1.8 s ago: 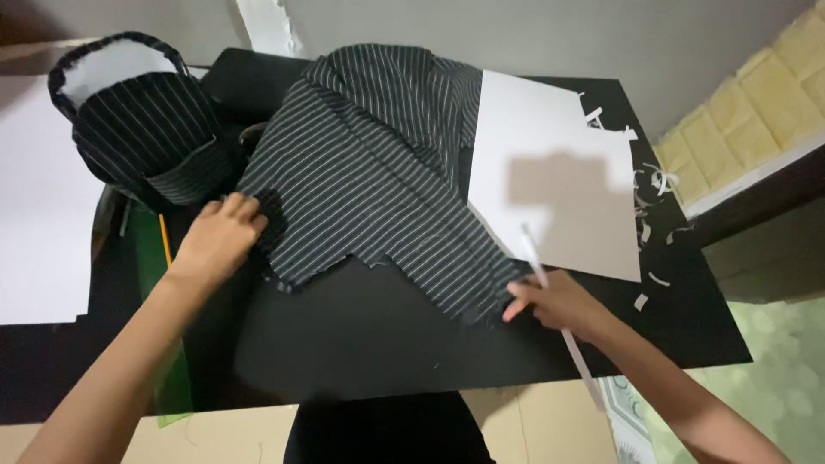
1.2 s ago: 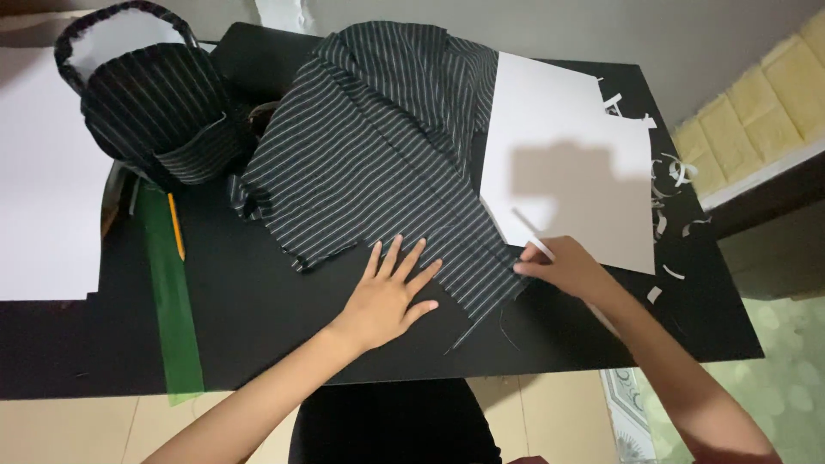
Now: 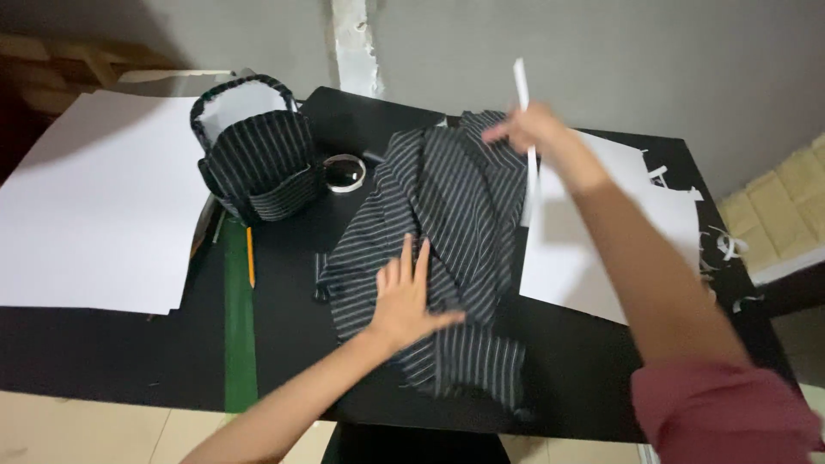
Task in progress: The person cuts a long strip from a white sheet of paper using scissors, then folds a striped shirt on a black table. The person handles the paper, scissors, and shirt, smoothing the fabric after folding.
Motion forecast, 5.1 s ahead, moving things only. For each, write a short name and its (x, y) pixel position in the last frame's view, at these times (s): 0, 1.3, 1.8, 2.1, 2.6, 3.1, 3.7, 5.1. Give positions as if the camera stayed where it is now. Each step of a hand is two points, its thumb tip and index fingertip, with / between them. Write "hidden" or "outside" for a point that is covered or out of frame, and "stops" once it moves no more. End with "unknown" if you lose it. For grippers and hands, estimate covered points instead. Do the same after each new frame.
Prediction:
black striped shirt: (438, 245) hidden (457, 168) (456, 182) (449, 199) (450, 197) (450, 197) (435, 229)
long white paper strip: (528, 139) hidden (474, 340) (498, 337) (563, 321) (577, 328) (591, 314) (502, 367)
small striped fabric backpack: (258, 152) (258, 152) (270, 181) (296, 250) (277, 194) (258, 137) (257, 147) (257, 147)

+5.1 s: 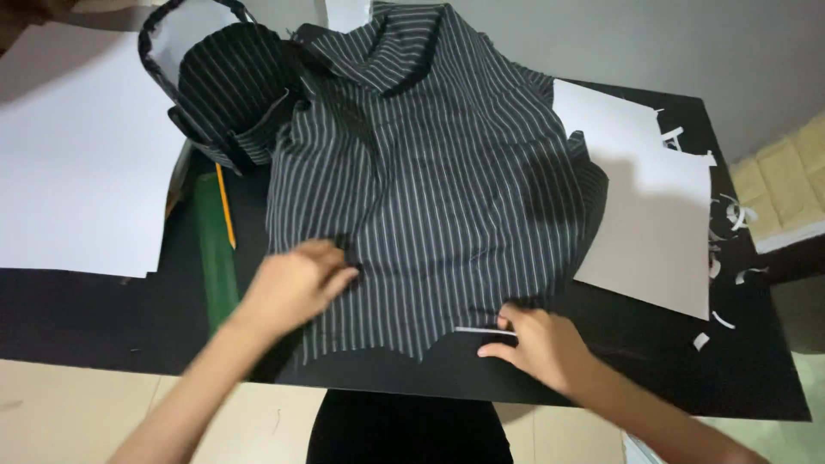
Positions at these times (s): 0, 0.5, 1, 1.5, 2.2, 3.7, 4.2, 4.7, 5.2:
black striped shirt: (432, 187) (430, 167) (443, 201) (446, 177) (463, 179) (473, 171) (470, 180) (468, 183) (461, 200)
long white paper strip: (496, 331) (558, 290) (540, 256) (540, 209) (407, 240) (481, 247) (540, 233) (551, 262) (514, 246)
left hand: (356, 280)/(342, 274) (411, 330)/(409, 273) (389, 230)/(388, 207) (430, 267)/(439, 235) (373, 302)/(373, 280) (354, 159)/(343, 159) (279, 121)/(230, 85) (451, 329)/(449, 286) (422, 293)/(416, 256)
right hand: (482, 348)/(510, 322) (566, 271)/(548, 265) (494, 236)/(481, 214) (499, 192)/(489, 175) (382, 196)/(371, 191) (458, 244)/(470, 237) (536, 224)/(520, 226) (548, 244)/(524, 251) (514, 245)/(503, 254)

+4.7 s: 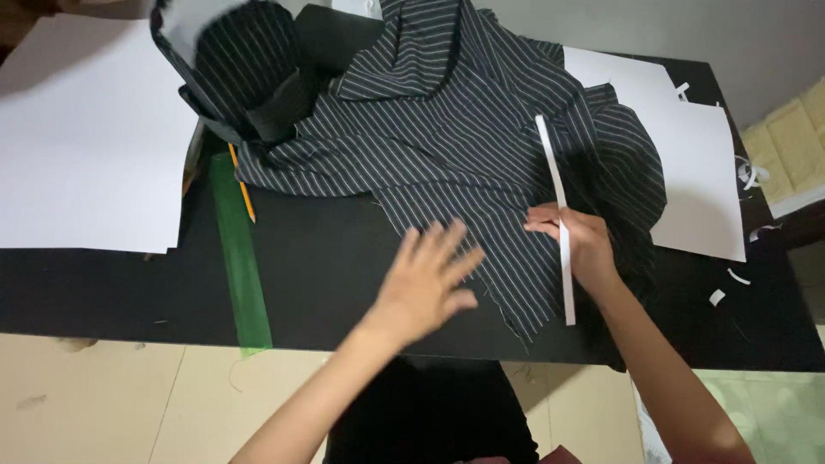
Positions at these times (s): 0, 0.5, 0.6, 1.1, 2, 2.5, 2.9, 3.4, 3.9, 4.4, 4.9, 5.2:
black striped shirt: (477, 148) (471, 164) (472, 166) (479, 156) (464, 197) (400, 182) (416, 151) (397, 204) (378, 216) (400, 239) (391, 245) (393, 248)
long white paper strip: (563, 219) (526, 208) (518, 209) (562, 219) (585, 181) (618, 170) (685, 217) (628, 227) (483, 321) (612, 154) (685, 81) (673, 83)
left hand: (467, 287)/(463, 247) (437, 255)/(429, 221) (423, 237)/(407, 202) (321, 221)/(283, 196) (299, 126)/(300, 139) (430, 241)/(403, 201) (307, 248)/(316, 233) (327, 260)/(304, 251) (396, 312)/(440, 248) (303, 252)/(314, 224) (185, 249)/(178, 202) (233, 200)/(199, 204)
right hand: (560, 201)/(536, 211) (526, 205)/(515, 217) (517, 203)/(509, 219) (537, 240)/(538, 226) (575, 192)/(598, 175) (610, 183)/(628, 178) (643, 219)/(643, 228) (590, 217)/(593, 229) (479, 328)/(471, 315) (620, 153)/(617, 153) (644, 114)/(630, 107) (625, 113)/(598, 121)

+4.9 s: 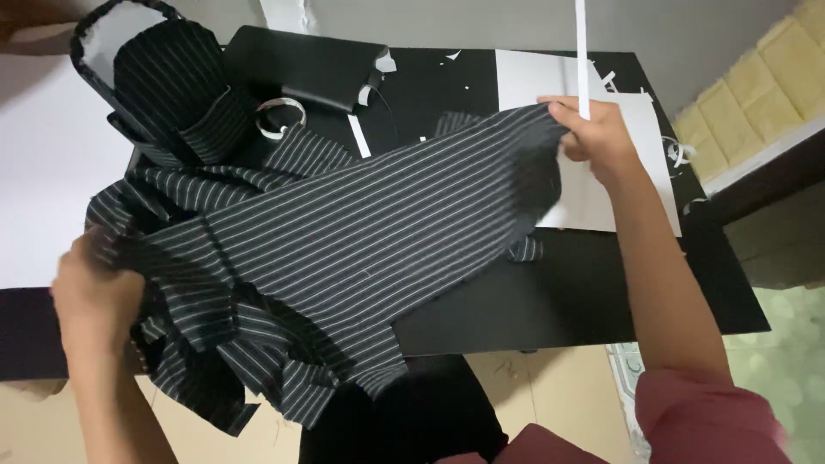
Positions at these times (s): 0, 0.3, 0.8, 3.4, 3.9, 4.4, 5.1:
black striped shirt: (329, 251) (324, 253) (311, 224) hidden (530, 54) (522, 124) (499, 182)
long white paper strip: (583, 71) (560, 73) (521, 223) hidden (662, 102) (606, 239) (616, 225)
left hand: (117, 277)/(109, 230) (153, 222)/(128, 230) (208, 119)/(180, 92) unknown
right hand: (551, 105)/(542, 100) (524, 104)/(504, 114) (541, 300)/(533, 299) unknown

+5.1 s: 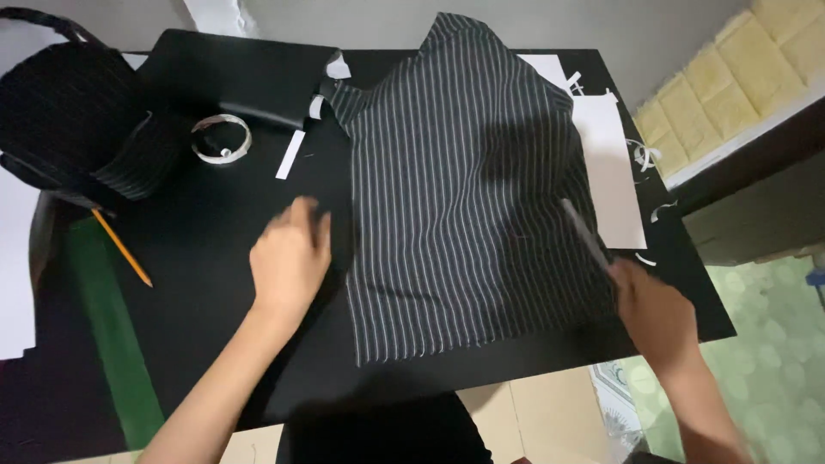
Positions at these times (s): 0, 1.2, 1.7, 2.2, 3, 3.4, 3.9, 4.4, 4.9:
black striped shirt: (470, 200) (460, 191) (460, 191) (471, 171) (476, 160) (467, 171) (444, 174) (448, 167) (460, 177)
long white paper strip: (593, 245) (408, 166) (198, 270) (214, 296) stops
white paper sheet with cut corner: (606, 168) (606, 168) (606, 168) (606, 168) (606, 168) (603, 169) (600, 120) (581, 129) (606, 170)
scissors: hidden hidden hidden hidden hidden hidden (545, 220) (546, 229) (770, 334)
left hand: (334, 223)/(325, 218) (333, 317)/(330, 277) (301, 328)/(276, 290) (401, 261)/(402, 262) (412, 234)/(401, 246) (512, 252)/(501, 219) (532, 214)/(524, 190) (523, 206)/(516, 189) (574, 308)/(595, 285)
right hand: (611, 277)/(609, 266) (338, 237)/(343, 193) (369, 264)/(367, 226) (551, 291)/(554, 286) (616, 222)/(629, 216) (631, 216)/(652, 213) (604, 192)/(599, 197) (546, 247)/(563, 239) (731, 335)/(746, 354)

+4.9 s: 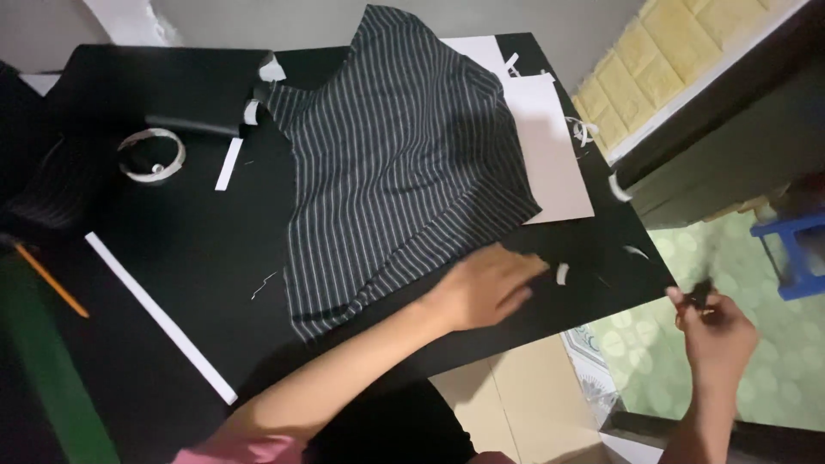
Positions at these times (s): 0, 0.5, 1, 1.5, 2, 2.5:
black striped shirt: (400, 168) (393, 167) (397, 199) (406, 185) (405, 197) (405, 197)
scissors: (703, 284) (479, 197) (623, 271) (504, 195) (510, 196) (489, 343)
left hand: (522, 282)/(538, 257) (352, 320)/(347, 307) (358, 364)/(365, 347) (379, 232)/(366, 192) (405, 381)/(366, 327) (327, 383)/(318, 365)
right hand: (670, 290)/(684, 305) (507, 211)/(495, 183) (606, 281)/(617, 281) (495, 216)/(499, 191) (491, 205)/(481, 193) (474, 397)/(459, 380)

